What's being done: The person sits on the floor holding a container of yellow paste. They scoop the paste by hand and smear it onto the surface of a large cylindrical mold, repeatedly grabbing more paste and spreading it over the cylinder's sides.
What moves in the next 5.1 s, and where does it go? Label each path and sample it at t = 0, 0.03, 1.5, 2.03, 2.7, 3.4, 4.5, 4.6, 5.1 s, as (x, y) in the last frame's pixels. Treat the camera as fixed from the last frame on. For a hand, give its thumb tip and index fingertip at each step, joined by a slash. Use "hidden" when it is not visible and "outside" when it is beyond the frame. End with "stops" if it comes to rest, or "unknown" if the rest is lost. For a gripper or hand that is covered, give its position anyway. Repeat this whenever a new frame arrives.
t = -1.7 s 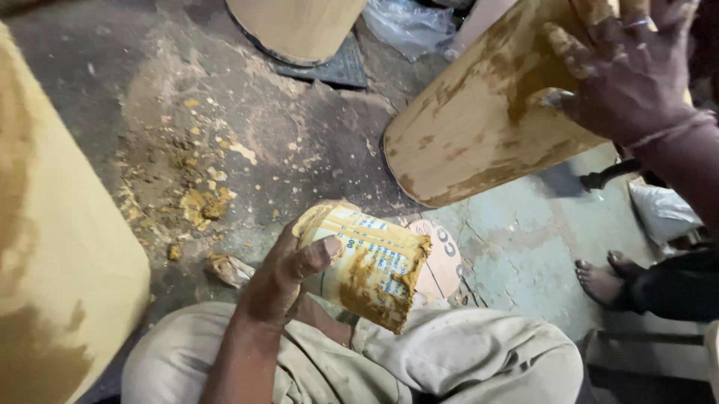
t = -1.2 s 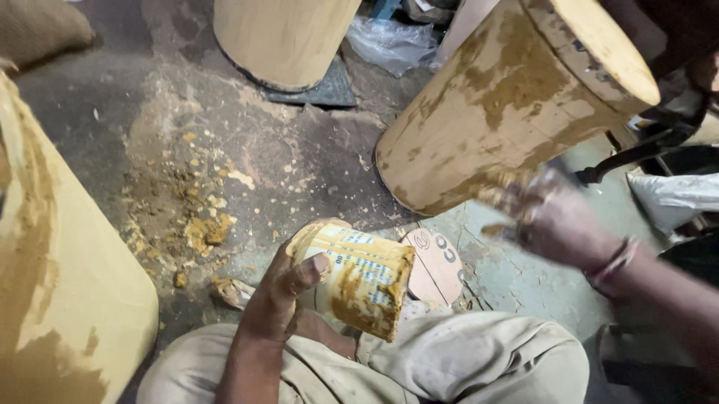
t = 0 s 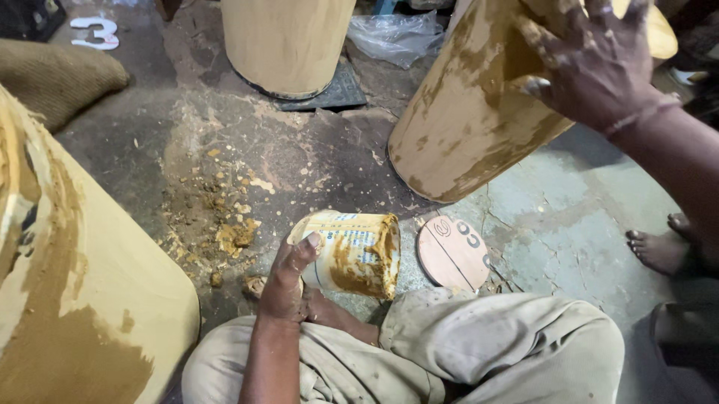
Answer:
plastic container of yellow paste: (348, 254) (348, 253) (355, 255) (332, 240) (285, 234) (286, 237) (315, 260) (316, 260) (332, 259)
left hand: (312, 241)/(326, 219) (312, 239)/(326, 219) (320, 239)/(338, 212) (282, 241)/(304, 216) (232, 236)/(257, 211) (242, 241)/(262, 215) (267, 257)/(297, 245) (266, 257)/(299, 246) (277, 256)/(306, 238)
right hand: (517, 86)/(527, 24) (520, 90)/(528, 29) (499, 116)/(474, 77) (468, 272)/(456, 237) (423, 316)/(417, 290) (430, 311)/(420, 289) stops

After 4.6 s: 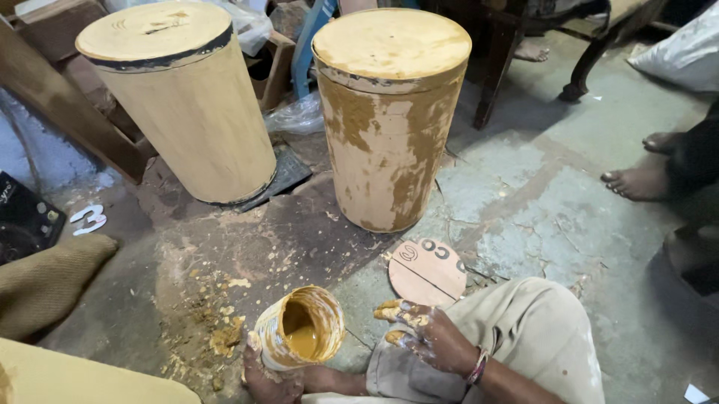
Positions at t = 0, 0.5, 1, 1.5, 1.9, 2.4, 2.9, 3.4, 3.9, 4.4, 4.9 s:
plastic container of yellow paste: (299, 328) (306, 323) (301, 326) (301, 331) (298, 334) (305, 324) (318, 328) (316, 310) (324, 327) (305, 333) (300, 334)
left hand: (249, 343)/(282, 321) (251, 340)/(279, 313) (243, 346)/(271, 314) (239, 352)/(268, 319) (239, 355)/(267, 324) (244, 345)/(272, 311) (252, 345)/(280, 308) (259, 335)/(285, 305) (290, 328)/(295, 307) (258, 346)/(281, 316) (249, 351)/(274, 320)
right hand: (400, 340)/(388, 317) (393, 340)/(378, 318) (391, 342)/(377, 322) (413, 289)/(401, 269) (418, 262)/(406, 240) (418, 291)/(403, 265) (417, 331)/(392, 299) (380, 336)/(364, 313) (372, 322)/(380, 321) (401, 353)/(368, 331) (470, 178)/(453, 180)

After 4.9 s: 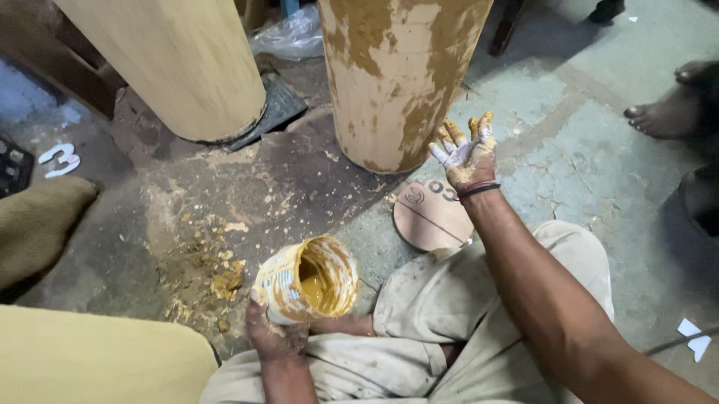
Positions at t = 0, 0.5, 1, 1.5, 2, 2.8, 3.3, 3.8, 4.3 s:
plastic container of yellow paste: (307, 279) (311, 276) (306, 249) (343, 268) (340, 276) (337, 230) (325, 233) (355, 240) (339, 235)
left hand: (255, 298)/(279, 266) (258, 294)/(284, 264) (248, 266)/(277, 235) (274, 274)/(305, 242) (280, 286)/(308, 239) (271, 265)/(312, 228) (284, 262)/(305, 234) (290, 253)/(330, 230) (293, 260)/(318, 233)
right hand: (496, 109)/(471, 113) (497, 98)/(473, 102) (525, 76)/(495, 69) (464, 209)/(436, 192) (429, 302)/(407, 273) (369, 258)/(361, 240) (376, 263)/(365, 237) (389, 263)/(371, 253) (388, 243)/(369, 229)

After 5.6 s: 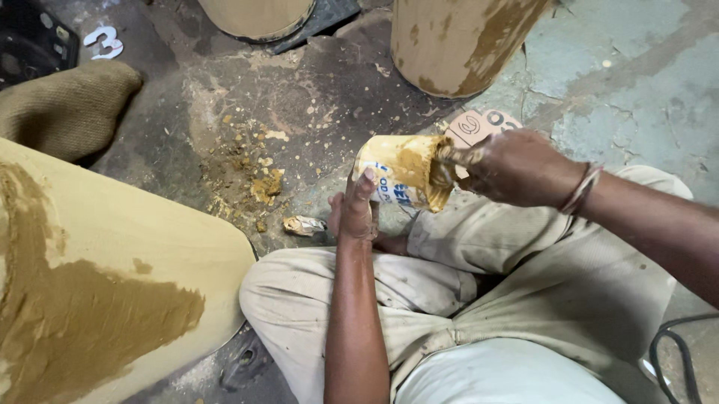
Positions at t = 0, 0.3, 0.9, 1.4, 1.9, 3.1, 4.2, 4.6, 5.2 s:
plastic container of yellow paste: (402, 172) (412, 177) (408, 181) (406, 160) (401, 147) (416, 159) (359, 146) stops
left hand: (365, 179)/(371, 164) (365, 182)/(371, 166) (369, 185)/(372, 163) (364, 171)/(368, 159) (356, 161)/(364, 144) (371, 171)/(375, 148) (311, 164)/(331, 144) stops
right hand: (471, 187)/(465, 172) (464, 220)/(453, 208) (454, 213)/(460, 208) (479, 197)/(437, 172) (457, 221)/(439, 172) (484, 229)/(462, 198) outside (628, 9)/outside outside

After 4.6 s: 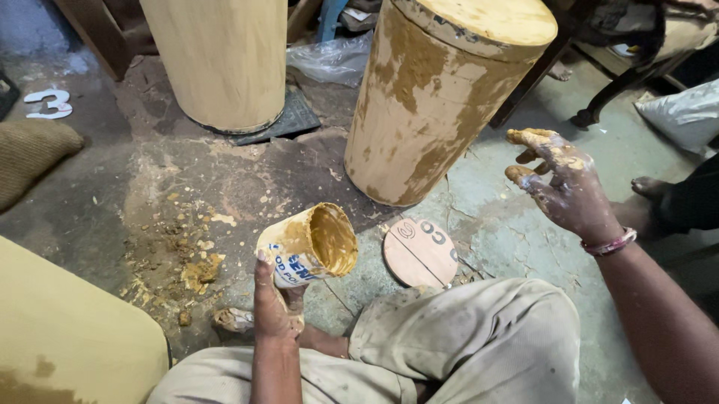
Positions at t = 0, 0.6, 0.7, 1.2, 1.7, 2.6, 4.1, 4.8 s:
plastic container of yellow paste: (308, 245) (310, 245) (311, 243) (322, 245) (323, 246) (326, 248) (324, 253) (326, 255)
left hand: (261, 258)/(282, 239) (264, 255)/(285, 237) (265, 256)/(285, 239) (275, 255)/(293, 240) (275, 253)/(296, 238) (280, 253)/(300, 239) (275, 262)/(295, 246) (277, 261)/(299, 246)
right hand: (510, 174)/(512, 133) (461, 112)/(462, 43) (455, 108)/(455, 42) (463, 99)/(461, 46) (464, 106)/(460, 53) (466, 104)/(466, 54) (459, 141)/(475, 115) (464, 216)/(454, 191)

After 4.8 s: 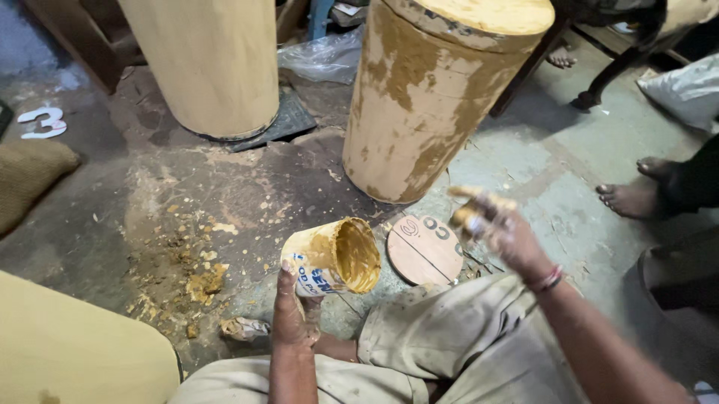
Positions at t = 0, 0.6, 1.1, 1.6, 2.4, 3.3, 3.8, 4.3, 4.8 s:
plastic container of yellow paste: (331, 258) (330, 262) (336, 279) (346, 276) (334, 286) (338, 265) (342, 268) (342, 272) (346, 256)
left hand: (283, 269)/(304, 251) (272, 275)/(298, 243) (295, 296)/(308, 250) (305, 284)/(309, 255) (280, 298)/(305, 266) (294, 281)/(305, 256) (308, 281)/(308, 247) (305, 290)/(302, 254) (302, 274)/(309, 256)
right hand: (468, 212)/(457, 186) (428, 258)/(414, 228) (383, 287)/(381, 276) (401, 329)/(389, 303) (389, 345)/(360, 303) (434, 320)/(373, 288) (414, 301)/(389, 259) (400, 344)/(389, 316) (429, 307)/(393, 292)

